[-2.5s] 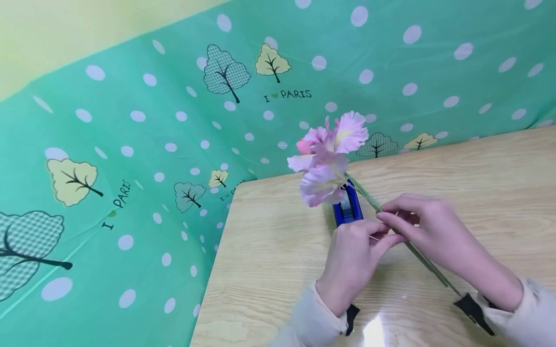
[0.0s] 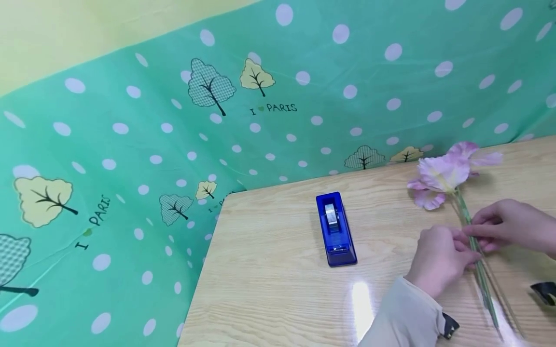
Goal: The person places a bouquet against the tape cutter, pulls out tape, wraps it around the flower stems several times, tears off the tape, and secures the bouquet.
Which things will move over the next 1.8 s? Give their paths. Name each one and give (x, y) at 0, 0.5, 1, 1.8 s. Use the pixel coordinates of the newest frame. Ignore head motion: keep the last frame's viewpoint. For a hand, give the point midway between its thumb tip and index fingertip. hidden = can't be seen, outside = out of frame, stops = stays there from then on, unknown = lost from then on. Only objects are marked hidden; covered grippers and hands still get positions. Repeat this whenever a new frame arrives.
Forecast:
pink flower bouquet: (457, 194) (456, 196) (458, 198) (468, 187)
left hand: (483, 255) (483, 260) (471, 255) unknown

